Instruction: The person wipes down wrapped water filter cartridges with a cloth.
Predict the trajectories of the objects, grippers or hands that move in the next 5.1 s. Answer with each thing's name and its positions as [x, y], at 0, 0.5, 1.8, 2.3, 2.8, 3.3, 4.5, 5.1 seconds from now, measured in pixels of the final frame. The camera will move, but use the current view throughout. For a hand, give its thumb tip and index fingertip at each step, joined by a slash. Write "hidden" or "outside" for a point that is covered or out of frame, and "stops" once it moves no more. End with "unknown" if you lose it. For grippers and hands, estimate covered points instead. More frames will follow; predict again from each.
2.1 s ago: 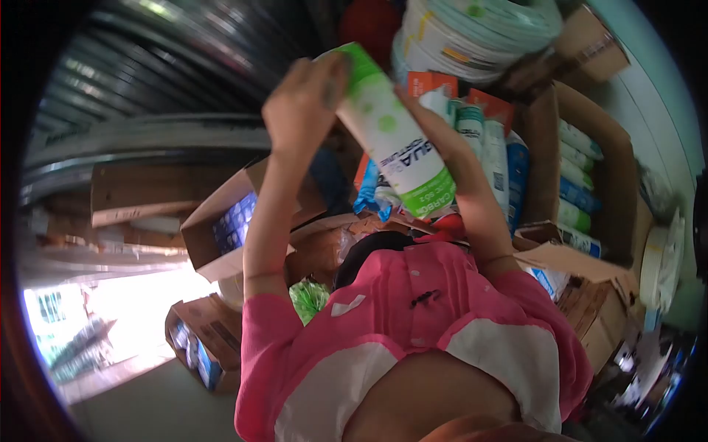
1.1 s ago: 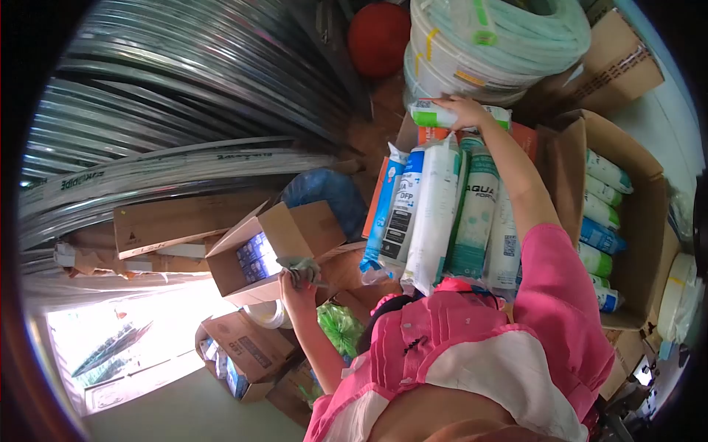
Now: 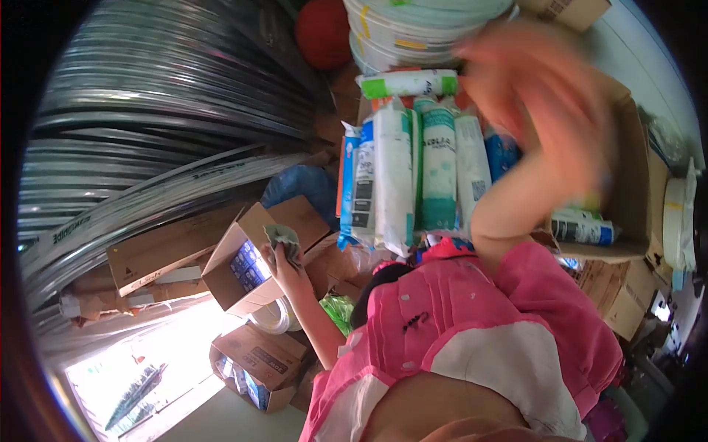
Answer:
grey-green cloth: [284, 243] [317, 204] [340, 207] [310, 236] [306, 212] [263, 231] [203, 232] [211, 242]
white, blue and black wrapped filter cartridge: [582, 230] [582, 230] [582, 230] [582, 230] [579, 231] [585, 222] [261, 235] [261, 247]
left hand: [282, 248]/[272, 241] [298, 221]/[305, 191] [332, 207]/[326, 194] [300, 215]/[290, 214] [292, 233]/[287, 220] [247, 253]/[259, 237] [233, 253]/[212, 232] [247, 260]/[218, 247]
right hand: [473, 54]/[437, 32] [530, 428]/outside [566, 373]/[566, 389] [571, 227]/[560, 200] [572, 237]/[556, 204] [581, 206]/[580, 163] [232, 189]/[235, 210] [235, 204]/[238, 218]

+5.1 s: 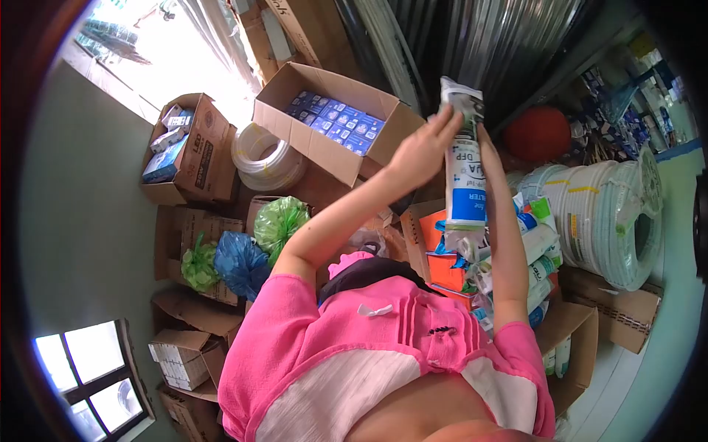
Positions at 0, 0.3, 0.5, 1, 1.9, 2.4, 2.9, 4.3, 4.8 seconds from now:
grey-green cloth: [461, 108] [442, 101] [426, 101] [450, 106] [419, 102] [373, 72] [374, 55] [401, 154] [397, 146]
white, blue and black wrapped filter cartridge: [465, 166] [452, 174] [436, 161] [445, 137] [435, 93] [372, 121] [372, 117] [409, 121] [399, 109]
left hand: [441, 148]/[460, 117] [425, 137]/[444, 107] [416, 139]/[433, 107] [420, 143]/[449, 117] [397, 134]/[412, 104] [385, 113]/[382, 79] [400, 95]/[382, 59] [412, 201]/[409, 145] [396, 186]/[403, 157]
right hand: [479, 125]/[459, 125] [465, 128]/[450, 128] [455, 117]/[442, 117] [476, 102]/[463, 101] [478, 76]/[440, 64] [402, 88]/[377, 94] [407, 90]/[384, 90] [442, 113]/[417, 106] [427, 92]/[400, 95]

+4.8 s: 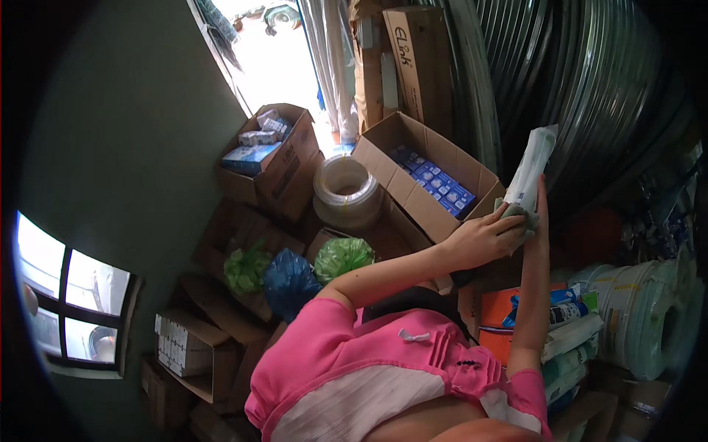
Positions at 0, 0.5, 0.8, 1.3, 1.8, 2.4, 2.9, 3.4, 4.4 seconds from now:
grey-green cloth: [520, 218] [521, 188] [524, 189] [531, 192] [532, 203] [526, 213] [529, 174] [527, 163] [524, 219]
left hand: [509, 252]/[524, 229] [525, 223]/[524, 191] [528, 224]/[530, 197] [530, 226]/[534, 191] [523, 235]/[530, 200] [519, 244]/[526, 205] [528, 212]/[523, 169] [523, 192]/[518, 159] [522, 261]/[529, 213]

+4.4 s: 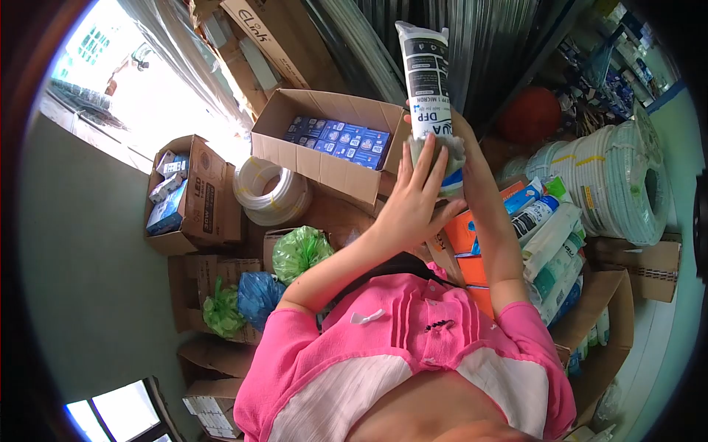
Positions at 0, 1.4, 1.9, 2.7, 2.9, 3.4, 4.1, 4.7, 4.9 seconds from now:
grey-green cloth: [438, 152] [429, 153] [427, 118] [426, 153] [429, 154] [455, 170] [474, 199] [475, 186] [474, 198]
white, blue and black wrapped filter cartridge: [431, 113] [434, 116] [429, 141] [435, 145] [430, 150] [433, 162] [525, 225] [567, 223] [551, 218]
left hand: [456, 199]/[441, 144] [448, 187]/[437, 143] [435, 138]/[428, 106] [415, 175]/[422, 137] [421, 166]/[432, 142] [435, 193]/[462, 173] [463, 189]/[468, 168] [476, 184]/[467, 165] [473, 196]/[468, 180]
right hand: [443, 97]/[413, 101] [446, 94]/[426, 98] [444, 95]/[411, 102] [449, 99]/[416, 103] [447, 101]/[409, 106] [446, 116]/[420, 119] [617, 196]/[596, 175] [583, 217]/[593, 196] [567, 216]/[577, 196]

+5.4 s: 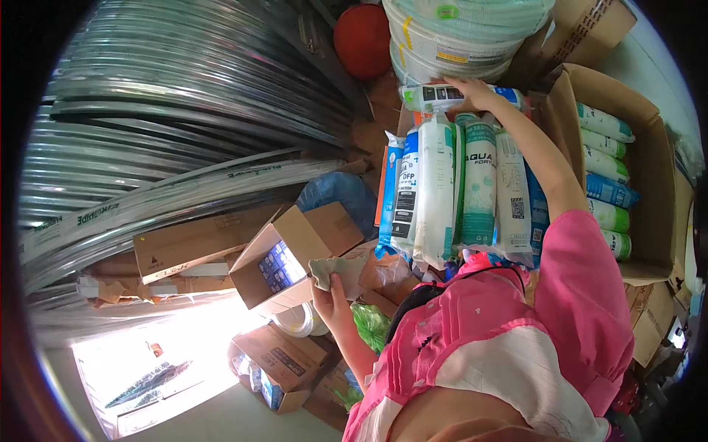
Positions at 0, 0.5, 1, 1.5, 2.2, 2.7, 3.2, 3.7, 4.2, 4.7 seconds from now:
grey-green cloth: [340, 273] [339, 254] [326, 236] [337, 226] [346, 223] [312, 289] [257, 299] [225, 344] [237, 309] [265, 298]
white, blue and black wrapped filter cartridge: [462, 98] [442, 93] stops
blue Karofi wrapped filter cartridge: [611, 190] [611, 190] [611, 190] [602, 189] [658, 312] [288, 350] [224, 282] [247, 263] [253, 285] [259, 274]
left hand: [332, 275]/[324, 266] [339, 263]/[322, 244] [330, 246]/[316, 231] [337, 239]/[328, 227] [341, 233]/[339, 212] [304, 286]/[318, 249] [254, 305]/[261, 286] [236, 348]/[224, 340] [258, 319]/[236, 303] [280, 314]/[270, 298]
right hand: [452, 114]/[444, 78] [583, 98]/[579, 83] [627, 182]/[623, 188] [620, 192]/[621, 194] [663, 174]/[662, 159] [331, 358]/[264, 323] [206, 290]/[192, 263] [229, 254]/[233, 283] [238, 289]/[241, 292] [254, 273]/[251, 269]

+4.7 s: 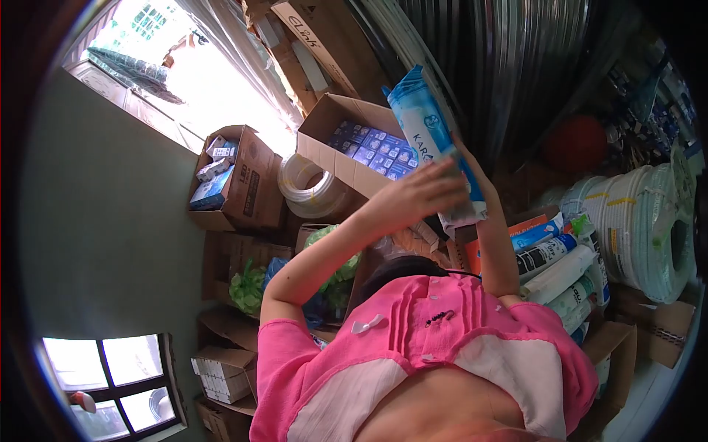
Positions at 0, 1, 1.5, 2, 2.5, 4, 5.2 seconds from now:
grey-green cloth: [451, 177] [435, 184] [430, 220] [424, 256] [388, 254] [419, 310] [404, 283]
blue Karofi wrapped filter cartridge: [436, 149] [433, 198] [443, 234] [420, 259] [412, 253] [422, 259] [410, 272]
left hand: [432, 198]/[461, 185] [422, 205]/[440, 193] [423, 219]/[434, 203] [414, 262]/[415, 246] [393, 266]/[396, 248] [402, 310]/[415, 302] [392, 289]/[403, 283]
right hand: [451, 148]/[438, 139] [452, 191]/[431, 188] [453, 223]/[437, 216] [428, 273]/[409, 263] [419, 271]/[398, 266] [444, 267]/[413, 259] [423, 270]/[396, 270]

